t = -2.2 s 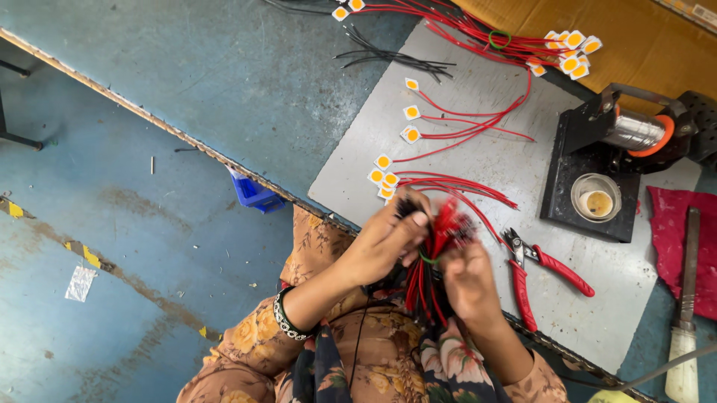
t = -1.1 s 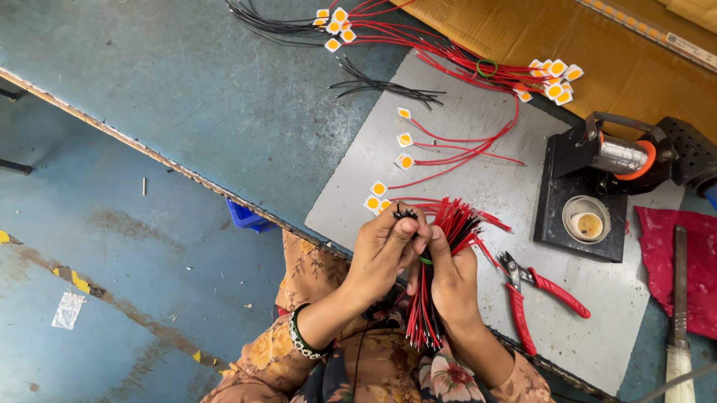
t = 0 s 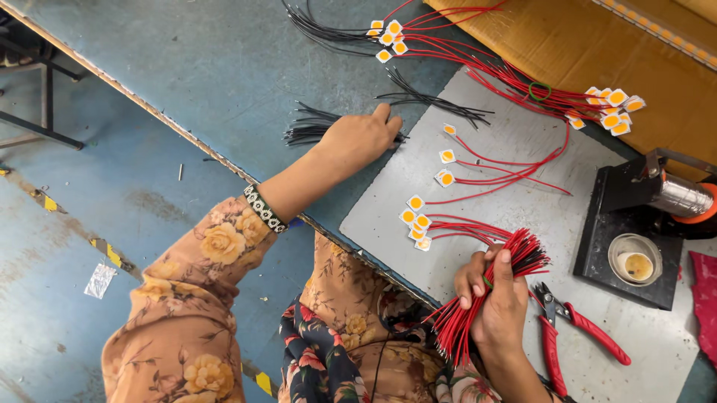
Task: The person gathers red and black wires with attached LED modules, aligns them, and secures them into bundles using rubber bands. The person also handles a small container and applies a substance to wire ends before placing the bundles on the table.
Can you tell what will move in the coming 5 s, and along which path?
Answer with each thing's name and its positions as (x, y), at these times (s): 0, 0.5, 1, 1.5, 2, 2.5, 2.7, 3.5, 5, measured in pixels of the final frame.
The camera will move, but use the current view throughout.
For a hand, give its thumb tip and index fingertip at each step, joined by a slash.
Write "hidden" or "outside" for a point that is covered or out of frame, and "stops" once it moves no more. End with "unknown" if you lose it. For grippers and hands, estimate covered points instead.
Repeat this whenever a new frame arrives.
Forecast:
rubber-banded bundle of red wires: (484, 289) (490, 285) (476, 266) (462, 263) (459, 265) (463, 262) (463, 265) (459, 281) (456, 268)
left hand: (394, 147)/(385, 128) (382, 160)/(386, 133) (469, 276)/(459, 236) (465, 277)/(453, 247) (469, 271)/(460, 249) (466, 261)/(467, 250) (463, 262)/(467, 255) (467, 263)/(463, 250) (463, 247)/(465, 229)
right hand: (511, 253)/(488, 260) (534, 252)/(496, 246) (506, 254)/(480, 233) (472, 261)/(466, 246) (477, 262)/(472, 259) (488, 262)/(474, 261) (488, 263)/(473, 261) (478, 271)/(475, 262) (466, 267)/(461, 253)

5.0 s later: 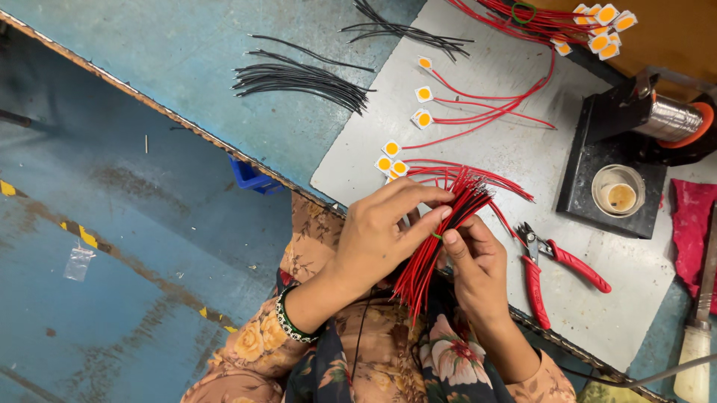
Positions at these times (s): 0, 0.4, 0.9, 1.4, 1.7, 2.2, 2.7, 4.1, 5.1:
left hand: (443, 213)/(445, 194) (443, 215)/(443, 197) (445, 211)/(436, 199) (441, 203)/(440, 191) (439, 201)/(435, 190) (451, 223)/(452, 207) (440, 215)/(445, 198) (440, 216)/(438, 201) (443, 221)/(440, 210)

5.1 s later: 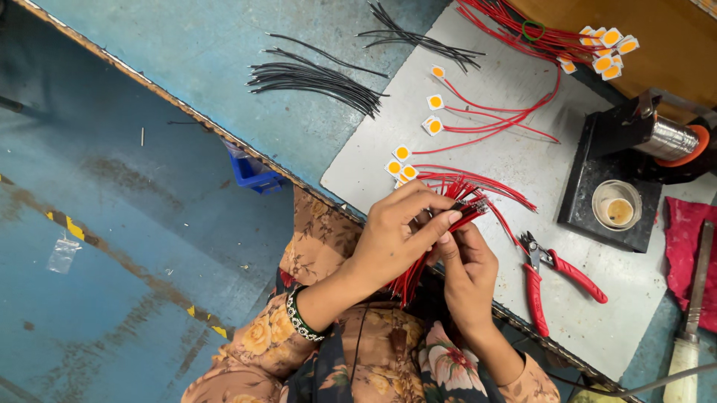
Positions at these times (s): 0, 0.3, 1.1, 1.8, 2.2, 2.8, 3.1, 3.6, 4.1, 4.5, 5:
rubber-banded bundle of red wires: (435, 237) (434, 237) (441, 236) (468, 231) (451, 249) (447, 238) (451, 238) (440, 248) (429, 264) (443, 262) (454, 252)
small bunch of black wires: hidden hidden (444, 195) (449, 224) (443, 232) (430, 212) (434, 217) (432, 226) (420, 213) (382, 134) (354, 75)
left hand: (452, 222)/(449, 210) (450, 214)/(444, 205) (448, 204)/(440, 206) (460, 240)/(460, 224) (448, 236)/(457, 225) (446, 228)/(448, 219) (450, 235)/(452, 213) (441, 229)/(448, 231) (401, 164)/(416, 179) (320, 9)/(328, 12) (365, 83)/(362, 71)
right hand: (441, 236)/(436, 223) (442, 232)/(435, 227) (447, 230)/(452, 214) (471, 232)/(457, 221) (471, 224)/(454, 218) (478, 220)/(451, 205) (472, 214)/(452, 215) (469, 209)/(437, 220) (444, 226)/(424, 238) (459, 230)/(446, 240) (472, 221)/(456, 236)

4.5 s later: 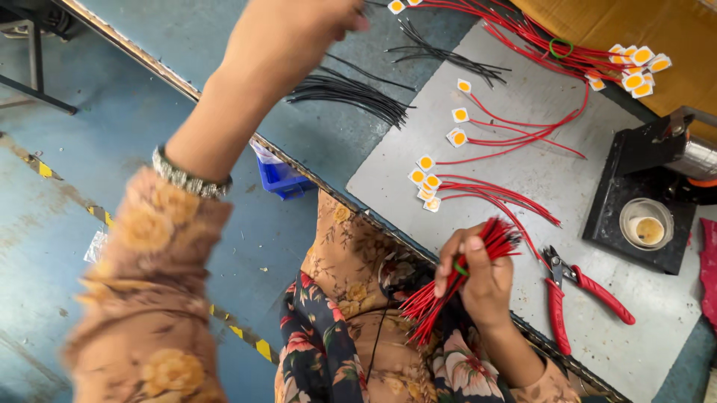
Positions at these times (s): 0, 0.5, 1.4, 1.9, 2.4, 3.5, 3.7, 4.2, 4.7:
rubber-banded bundle of red wires: (459, 271) (471, 262) (474, 249) (466, 253) (465, 256) (516, 243) (519, 240) (498, 245) (501, 250)
small bunch of black wires: (402, 144) (375, 87) hidden hidden hidden hidden hidden hidden hidden
single black wire: hidden hidden hidden hidden hidden (421, 250) (393, 169) (379, 77) hidden
left hand: (346, 27)/(354, 30) (386, 95)/(383, 84) (450, 267)/(448, 238) (455, 274)/(438, 252) (458, 271)/(439, 254) (398, 250)/(399, 243) (362, 179)/(362, 175) (365, 82)/(362, 79) (452, 252)/(449, 223)
right hand: (476, 240)/(463, 249) (490, 231)/(473, 246) (513, 236)/(475, 214) (507, 239)/(468, 218) (503, 238)/(464, 217) (528, 228)/(519, 222) (538, 226)/(528, 217) (516, 232)/(505, 219) (520, 250)/(508, 224)

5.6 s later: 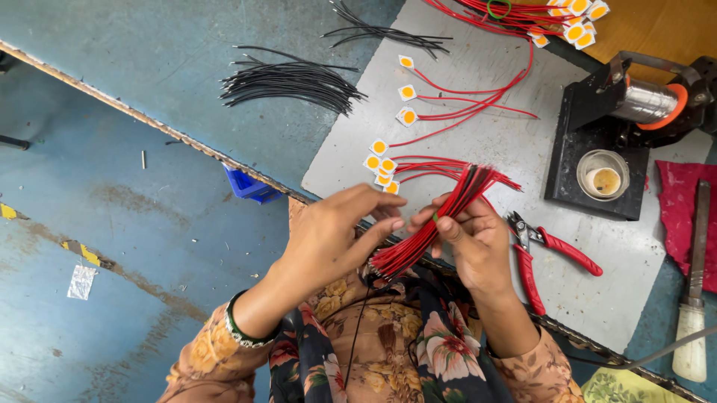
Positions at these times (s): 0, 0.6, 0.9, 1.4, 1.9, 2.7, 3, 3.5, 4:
rubber-banded bundle of red wires: (437, 222) (410, 235) (406, 237) (402, 238) (403, 235) (401, 235) (399, 234) (398, 234) (409, 232)
left hand: (400, 229)/(400, 208) (407, 220)/(411, 197) (410, 224)/(411, 203) (406, 214)/(407, 195) (401, 219)/(406, 195) (399, 217)/(406, 191) (398, 215)/(403, 195) (405, 210)/(398, 194) (393, 205)/(394, 191)
right hand: (444, 219)/(435, 202) (410, 241)/(410, 224) (409, 240)/(408, 224) (401, 242)/(404, 212) (404, 237)/(407, 211) (401, 235)/(404, 217) (399, 236)/(403, 222) (395, 236)/(401, 221) (403, 233)/(409, 210)

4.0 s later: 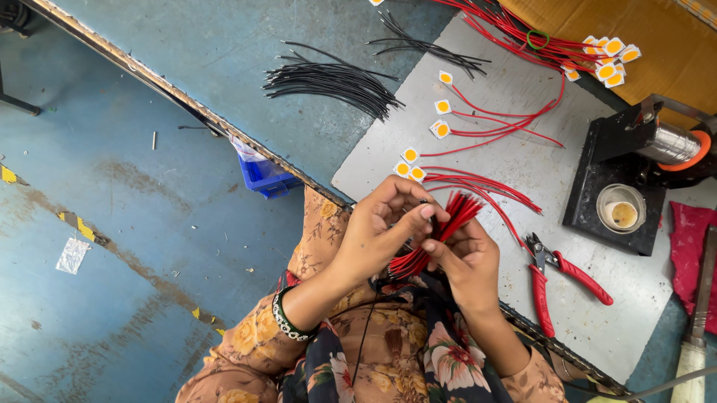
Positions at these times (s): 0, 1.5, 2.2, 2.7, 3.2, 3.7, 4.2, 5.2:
rubber-banded bundle of red wires: (432, 241) (442, 271) (440, 252) (443, 254) (445, 254) (445, 254) (450, 244) (441, 251)
few strands of black wire: (432, 219) (309, 52) hidden hidden hidden hidden hidden hidden
left hand: (429, 211)/(429, 198) (270, 11)/(275, 9) (450, 228)/(451, 201) (448, 229)/(446, 223) (445, 221)/(440, 206) (453, 229)/(449, 216) (452, 249)/(454, 240) (446, 232)/(449, 225)
right hand: (427, 241)/(435, 219) (447, 247)/(432, 261) (451, 246)/(429, 245) (460, 243)/(448, 233) (458, 242)/(455, 232) (453, 241)/(450, 236) (455, 236)/(454, 234) (460, 238)/(455, 229)

